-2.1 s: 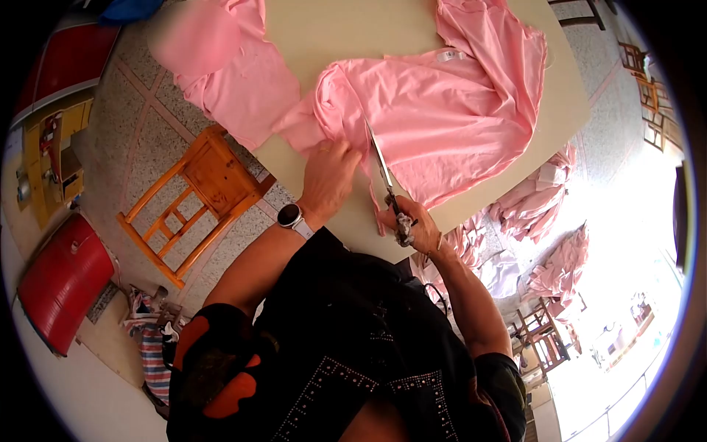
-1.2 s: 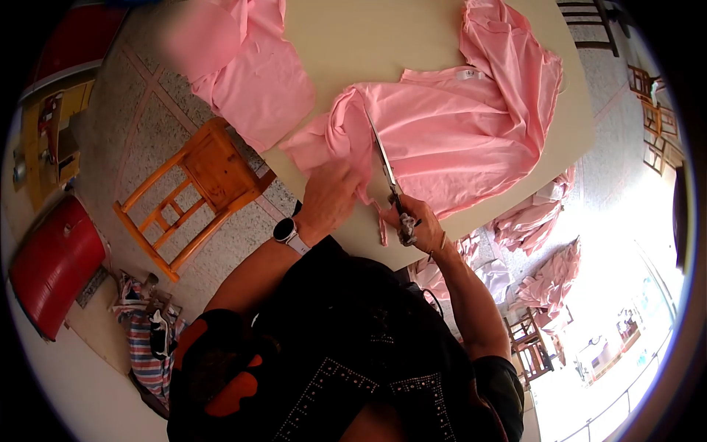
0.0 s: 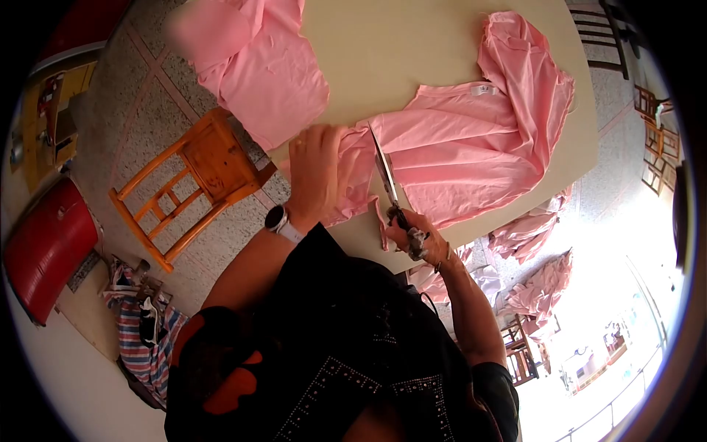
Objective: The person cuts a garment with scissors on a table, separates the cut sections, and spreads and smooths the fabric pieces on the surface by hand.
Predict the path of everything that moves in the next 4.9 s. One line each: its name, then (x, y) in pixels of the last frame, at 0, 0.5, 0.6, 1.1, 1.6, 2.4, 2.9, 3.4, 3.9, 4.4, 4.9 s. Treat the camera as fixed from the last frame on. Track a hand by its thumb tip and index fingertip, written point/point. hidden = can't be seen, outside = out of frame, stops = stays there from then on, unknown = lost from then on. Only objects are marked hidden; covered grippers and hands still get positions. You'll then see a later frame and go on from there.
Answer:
large tailor's scissors: (394, 201) (398, 204) (395, 205) (395, 211) (391, 206) (432, 240) (431, 269) (450, 273) (518, 207) (498, 240) (527, 212)
pink garment panel with white label: (481, 144) (480, 143) (479, 142) (478, 142) (480, 142) (486, 140) (486, 140) (480, 142) (474, 119) (490, 126) (487, 128)
pink fabric scrap with trailing strip: (345, 177) (342, 180) (341, 182) (338, 184) (334, 190) (303, 169) outside outside stops
left hand: (352, 152)/(346, 132) (358, 145)/(361, 134) (358, 144)/(363, 130) (356, 151)/(355, 140) (351, 168)/(351, 158) (303, 140)/(304, 128) unknown
right hand: (385, 232)/(396, 236) (390, 237)/(400, 240) (390, 242)/(400, 243) (392, 246)/(408, 249) (391, 243)/(406, 239) (425, 272)/(438, 276) (425, 297)/(435, 297) (442, 295)/(450, 296) (506, 236)/(510, 239) (495, 256)/(496, 256) (510, 231)/(513, 236)

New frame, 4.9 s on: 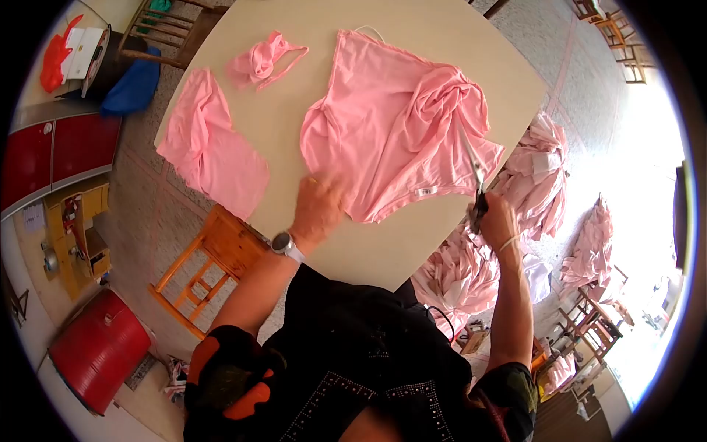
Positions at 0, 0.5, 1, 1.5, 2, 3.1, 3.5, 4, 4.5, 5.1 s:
large tailor's scissors: (478, 177) (479, 197) (393, 277) (412, 245) (423, 250) (393, 291) (401, 272) (402, 269) (395, 260) (392, 261)
pink garment panel with white label: (398, 127) (390, 131) (389, 132) (393, 136) (388, 135) (385, 149) (381, 150) stops
left hand: (346, 194)/(346, 173) (318, 200)/(303, 182) (310, 163)/(307, 158) (307, 154)/(306, 153) (299, 176)/(276, 176) (335, 238)/(338, 233) (352, 239)/(354, 232) (344, 245)/(347, 241) (344, 248)/(348, 244) (341, 253)/(346, 249)
right hand: (470, 204)/(478, 208) (474, 234)/(479, 232) (392, 298)/(406, 296) (412, 275)/(424, 275) (435, 286)/(434, 279) (389, 317)/(404, 313) (409, 300)/(414, 290) (412, 291)/(415, 282) (402, 281)/(414, 276) (403, 279)/(414, 276)

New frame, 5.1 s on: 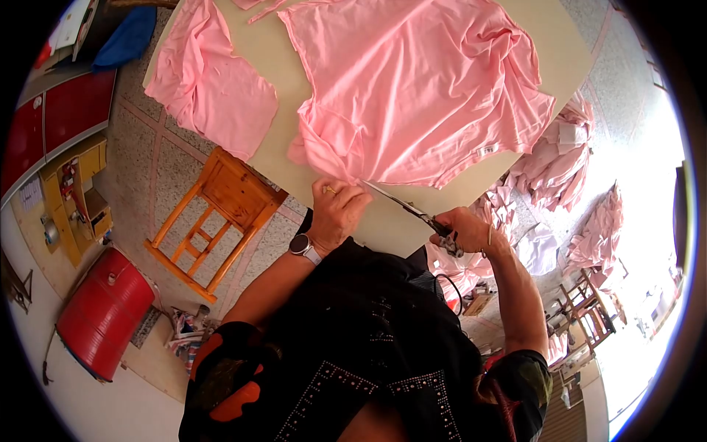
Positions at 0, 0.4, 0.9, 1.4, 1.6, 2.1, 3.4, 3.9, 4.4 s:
large tailor's scissors: (421, 215) (415, 232) (377, 223) (366, 226) (366, 225) (362, 217) (376, 184) (381, 179) (370, 173)
pink garment panel with white label: (414, 91) (414, 89) (415, 92) (417, 91) (414, 90) (415, 84) (415, 80) (411, 79) (405, 80)
pink fabric scrap: hidden hidden hidden hidden hidden (322, 146) (318, 153) (317, 155) (311, 157)
left hand: (363, 203)/(370, 198) (349, 189)/(352, 185) (354, 189)/(356, 188) (353, 191)/(353, 188) (349, 192)/(351, 189) (343, 195)/(345, 175) (333, 206)/(328, 152) (329, 207)/(329, 155) (322, 211)/(325, 159)
right hand: (433, 239)/(444, 235) (415, 259)/(428, 255) (367, 257)/(378, 260) (348, 253)/(359, 263) (349, 254)/(359, 266) (347, 246)/(356, 255) (373, 218)/(387, 221) (382, 212)/(402, 215) (372, 205)/(389, 206)

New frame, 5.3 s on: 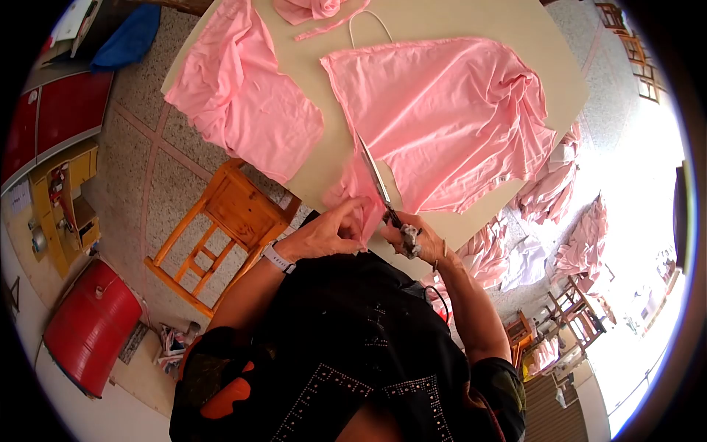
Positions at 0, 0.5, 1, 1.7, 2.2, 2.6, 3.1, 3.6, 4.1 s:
large tailor's scissors: (386, 200) (368, 192) (360, 167) (342, 133) (332, 119) (329, 109) (397, 181) (485, 242) (479, 241)
pink fabric scrap: (358, 190) (345, 196) (342, 206) (341, 208) (341, 210) (342, 213) (294, 175) outside hidden
left hand: (362, 248)/(368, 201) (356, 256)/(366, 210) (348, 264)/(362, 219) (346, 269)/(360, 229) (345, 271)/(361, 234) (346, 273)/(361, 237) (273, 157)/(279, 133) (349, 37)/(346, 10) (369, 54)/(359, 46)
right hand: (381, 232)/(390, 235) (361, 222)/(368, 229) (357, 202)/(362, 207) (348, 170)/(352, 172) (337, 153)/(345, 160) (329, 139)/(340, 145) (385, 220)/(399, 225) (452, 258)/(459, 265) (457, 263)/(465, 264)

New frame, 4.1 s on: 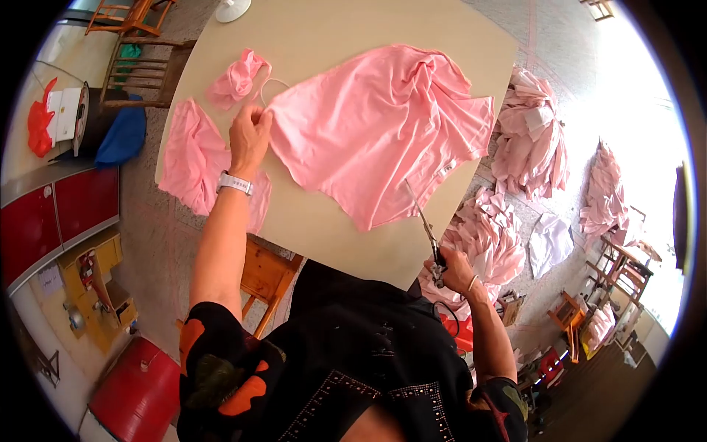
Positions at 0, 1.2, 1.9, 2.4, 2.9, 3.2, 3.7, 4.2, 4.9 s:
large tailor's scissors: (431, 235) (445, 230) (487, 90) (477, 60) (469, 57) stops
pink garment panel with white label: (384, 130) (411, 136) (403, 128) (405, 126) (403, 126) (402, 124) (396, 93) outside (382, 130)
left hand: (272, 115)/(265, 112) (316, 91)/(315, 90) (272, 184)/(272, 181) (291, 195)/(291, 198) (282, 188)/(292, 191) (261, 191)/(271, 190) (148, 192)/(156, 180) (73, 69)/(85, 54) (195, 170)/(203, 165)
right hand: (427, 264)/(440, 262) (450, 264)/(464, 257) (485, 119)/(495, 121) (490, 90)/(493, 82) (460, 70)/(464, 67) (458, 55)/(460, 57) (575, 17)/(567, 9) unknown

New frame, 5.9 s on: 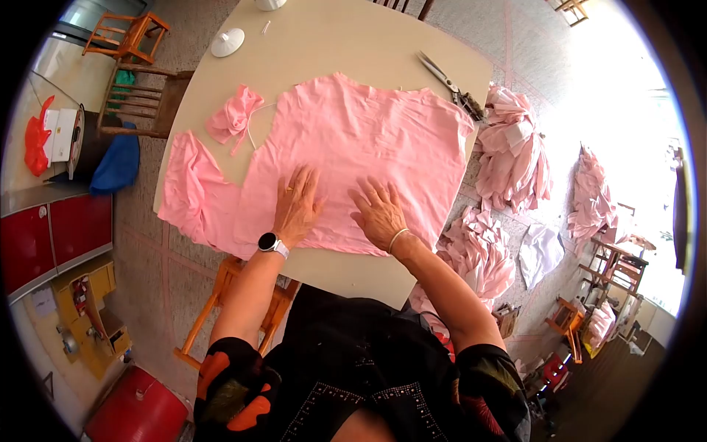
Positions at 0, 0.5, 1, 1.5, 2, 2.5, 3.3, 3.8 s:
pink garment panel with white label: (356, 166) (346, 157) (360, 107) stops
pink garment panel with pale stripes: (199, 193) (199, 193) (199, 193) (197, 203) (231, 213) (247, 212) (256, 212) (256, 216)
left hand: (320, 198)/(315, 171) (324, 188)/(311, 156) (294, 199)/(289, 181) (233, 244)/(222, 231) (292, 259)/(288, 242) (252, 262)/(250, 262) (216, 240)/(208, 235) (215, 247)/(215, 247)
right hand: (359, 214)/(357, 192) (369, 191)/(363, 167) (381, 110)/(379, 86) (268, 224)/(258, 221) (320, 176)/(311, 175) (315, 263)/(308, 258) (310, 273)/(309, 258) (320, 256)/(323, 258)

